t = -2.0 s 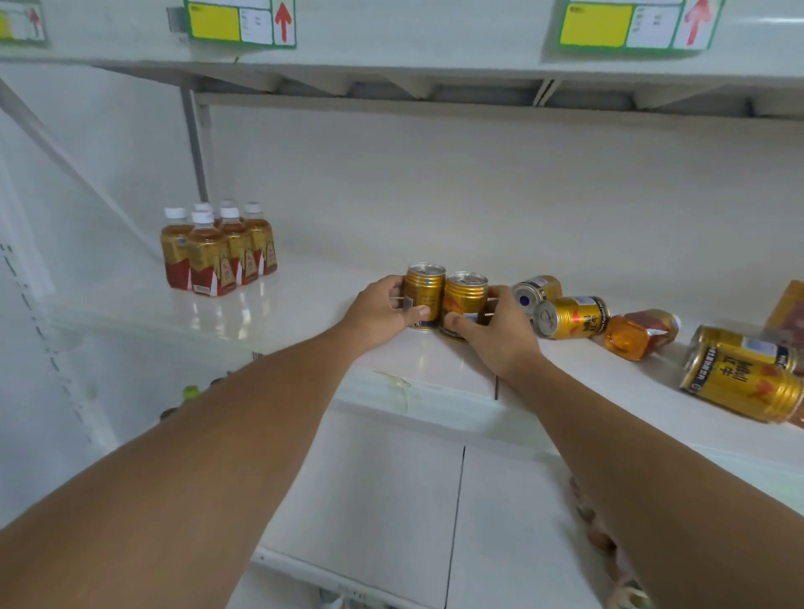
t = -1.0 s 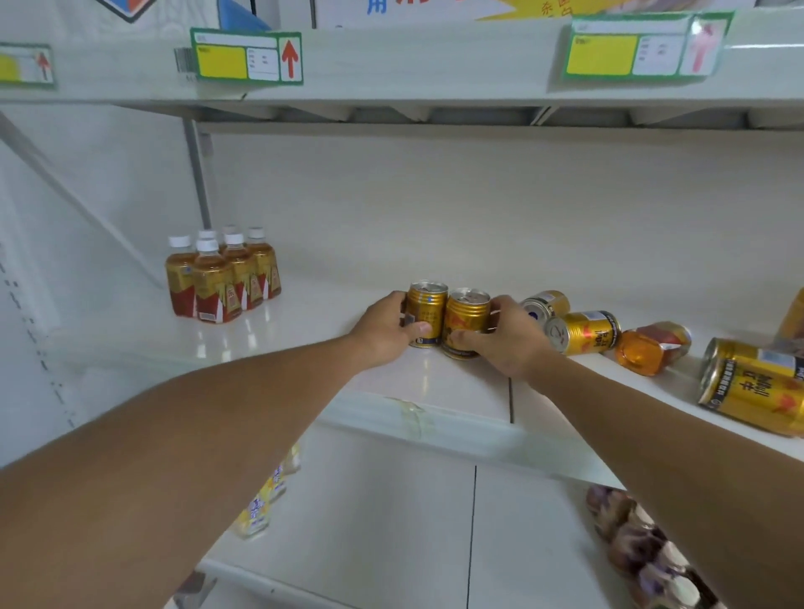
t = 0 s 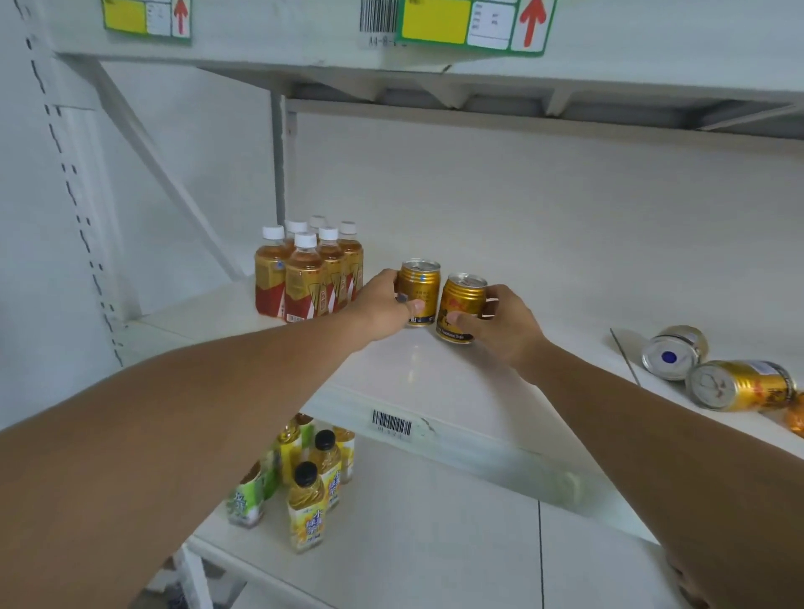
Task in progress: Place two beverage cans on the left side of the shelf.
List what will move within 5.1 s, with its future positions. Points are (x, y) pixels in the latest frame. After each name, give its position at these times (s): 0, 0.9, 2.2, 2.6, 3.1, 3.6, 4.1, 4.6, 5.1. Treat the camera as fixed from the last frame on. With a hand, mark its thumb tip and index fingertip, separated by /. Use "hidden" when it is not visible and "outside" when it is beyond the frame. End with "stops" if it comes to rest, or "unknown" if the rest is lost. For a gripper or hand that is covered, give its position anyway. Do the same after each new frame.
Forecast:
gold beverage can: (461, 308) (448, 295) stops
gold beverage can: (741, 385) (741, 385) (741, 385) (741, 385) (741, 385) (741, 385) (741, 385) (732, 385) (694, 378)
left hand: (421, 302)/(411, 284) (413, 299)/(411, 278) (422, 308)/(405, 264) (452, 334)/(419, 295) (611, 415)/(532, 352) (682, 420)/(600, 354) (679, 411)/(615, 352) (662, 371)/(637, 338) (700, 319)/(680, 298)
right hand: (450, 315)/(476, 293) (438, 303)/(457, 285) (448, 328)/(485, 283) (504, 346)/(512, 321) (658, 419)/(632, 376) (756, 476)/(736, 427) (766, 466)/(755, 415) (783, 430)/(749, 375) (760, 405)/(719, 362)

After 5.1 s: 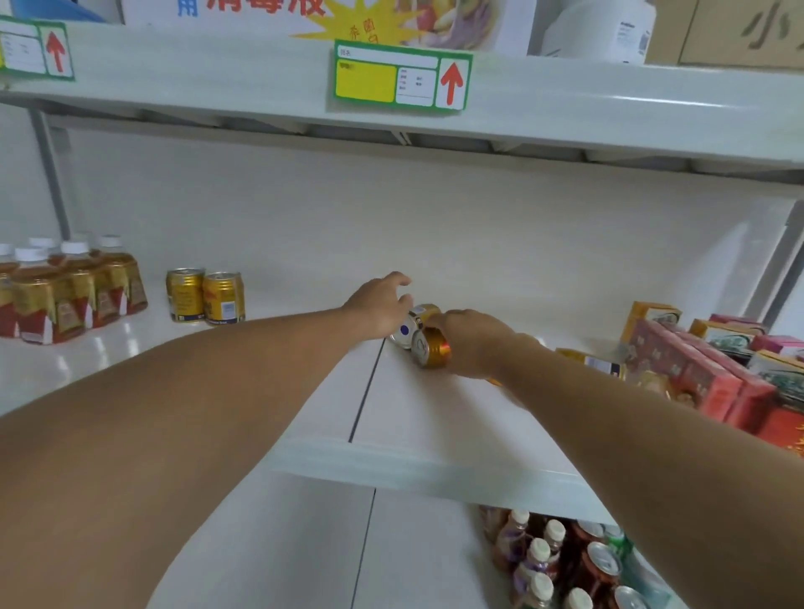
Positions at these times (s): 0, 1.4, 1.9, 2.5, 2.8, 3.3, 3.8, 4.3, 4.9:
gold beverage can: (412, 325) (317, 331) (317, 332) (312, 332) (246, 306) (157, 307) (164, 301) (167, 304) (157, 301)
gold beverage can: (437, 345) (368, 333) (362, 333) (359, 332) (299, 314) (215, 319) (212, 313) (205, 309) (203, 307)
left hand: (409, 295)/(407, 280) (327, 342)/(310, 314) (324, 345)/(312, 315) (326, 345)/(308, 317) (255, 323)/(246, 296) (166, 322)/(161, 300) (171, 320)/(154, 295) (169, 319)/(162, 291) (159, 302)/(130, 272)
right hand: (447, 357)/(429, 328) (353, 334)/(366, 320) (344, 340)/(362, 315) (339, 341)/(356, 327) (272, 321)/(293, 310) (179, 325)/(214, 310) (176, 319)/(214, 307) (176, 318)/(222, 307) (176, 313)/(238, 290)

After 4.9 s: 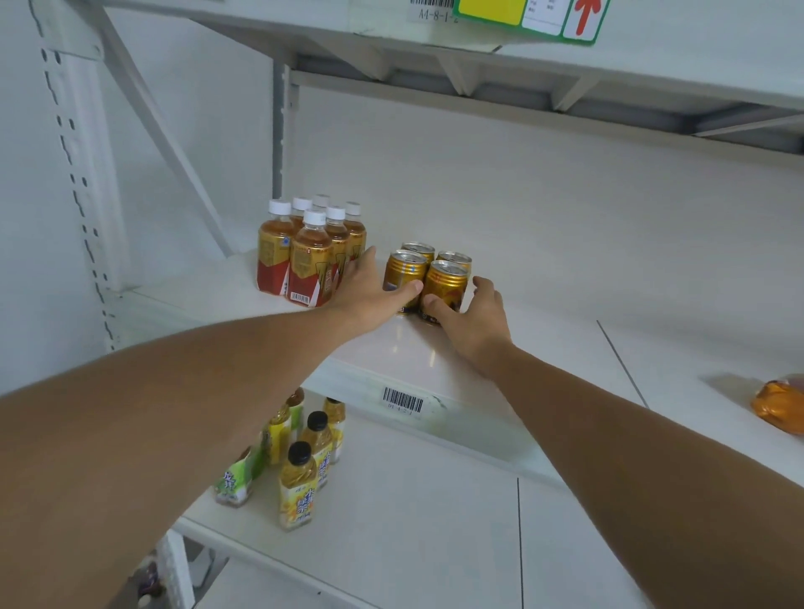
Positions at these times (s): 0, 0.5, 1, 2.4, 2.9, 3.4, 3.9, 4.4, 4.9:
gold beverage can: outside outside outside outside outside outside outside outside (717, 438)
left hand: (420, 282)/(374, 245) (455, 325)/(417, 293) (616, 440)/(514, 360) (704, 447)/(619, 385) (718, 430)/(663, 396) outside outside outside (744, 469)/(769, 413)
right hand: (431, 295)/(474, 277) (498, 345)/(508, 305) (665, 460)/(633, 386) (788, 508)/(769, 437) (799, 492)/(795, 441) outside outside outside outside

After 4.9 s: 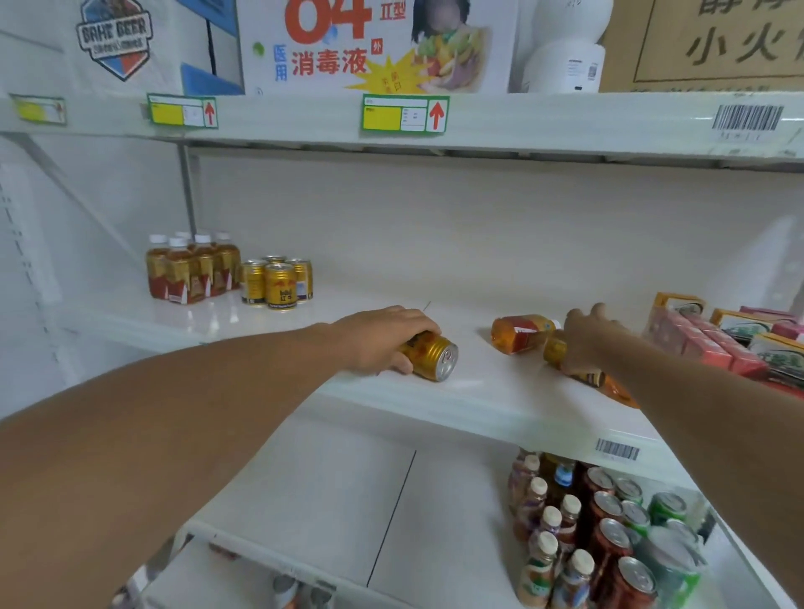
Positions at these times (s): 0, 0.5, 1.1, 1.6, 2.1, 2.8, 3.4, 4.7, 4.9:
gold beverage can: (428, 355) (377, 346) (334, 320) (281, 316) (243, 307) (223, 288) (233, 289) stops
gold beverage can: (573, 358) (522, 355) (432, 333) (362, 326) (328, 311) (271, 298) (263, 293) stops
left hand: (412, 365)/(436, 329) (363, 360)/(385, 323) (330, 335)/(331, 301) (280, 325)/(282, 301) (245, 314)/(244, 294) (227, 296)/(221, 289) (229, 295)/(231, 293) (206, 311)/(205, 282) (194, 313)/(197, 282)
right hand: (567, 364)/(580, 331) (508, 367)/(523, 329) (411, 328)/(427, 313) (342, 307)/(355, 311) (308, 296)/(326, 314) (246, 299)/(276, 281) (241, 295)/(277, 284) (221, 299)/(267, 272) (214, 320)/(264, 284)

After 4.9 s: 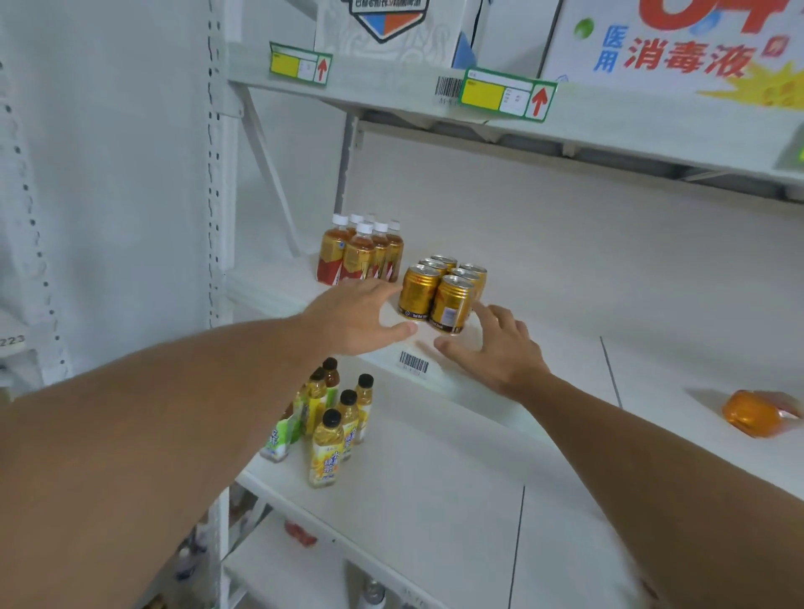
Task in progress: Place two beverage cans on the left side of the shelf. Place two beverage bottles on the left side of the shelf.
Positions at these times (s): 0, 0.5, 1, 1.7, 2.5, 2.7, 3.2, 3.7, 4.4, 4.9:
amber tea bottle with white cap: (759, 412) (759, 412) (759, 412) (759, 412) (759, 412) (759, 412) (780, 408) (762, 401) (525, 326) (384, 295)
amber tea bottle with white cap: outside outside outside outside outside outside outside outside (604, 354) (486, 328)
left hand: (418, 324)/(400, 282) (500, 374)/(464, 324) (671, 465)/(568, 384) (799, 461)/(747, 471) outside/(764, 401) outside/(796, 394) outside/(786, 393) outside/(782, 408) (557, 345)/(536, 311) (400, 308)/(401, 285)
right hand: (440, 335)/(474, 298) (535, 375)/(549, 330) (716, 466)/(679, 408) outside outside outside outside outside (602, 356)/(620, 328) (480, 332)/(491, 300)

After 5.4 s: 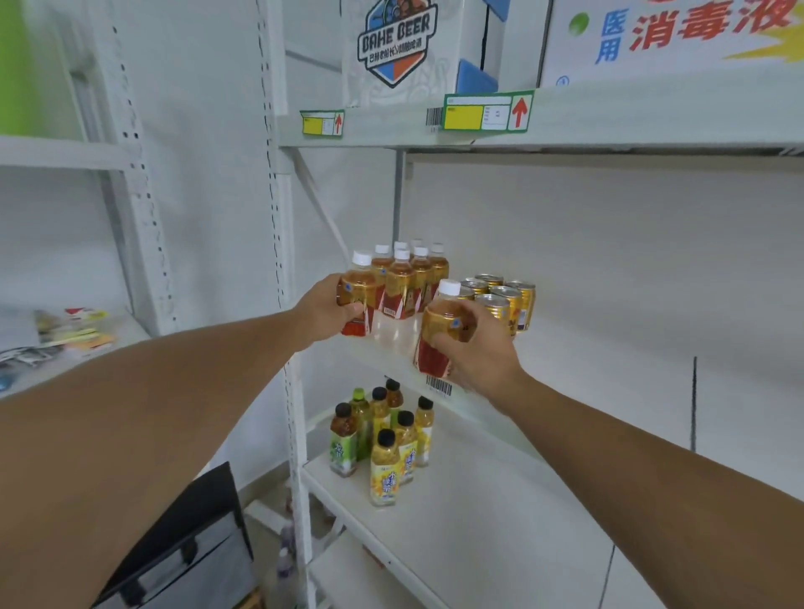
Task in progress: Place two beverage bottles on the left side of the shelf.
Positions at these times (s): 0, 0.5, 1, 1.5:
amber tea bottle with white cap: (441, 330) (390, 301) (372, 289) (376, 290)
left hand: (362, 305)/(358, 287) (349, 295)/(354, 286) stops
right hand: (431, 333)/(442, 303) (387, 308)/(407, 280) (375, 301)/(385, 291) (376, 307)/(401, 288)

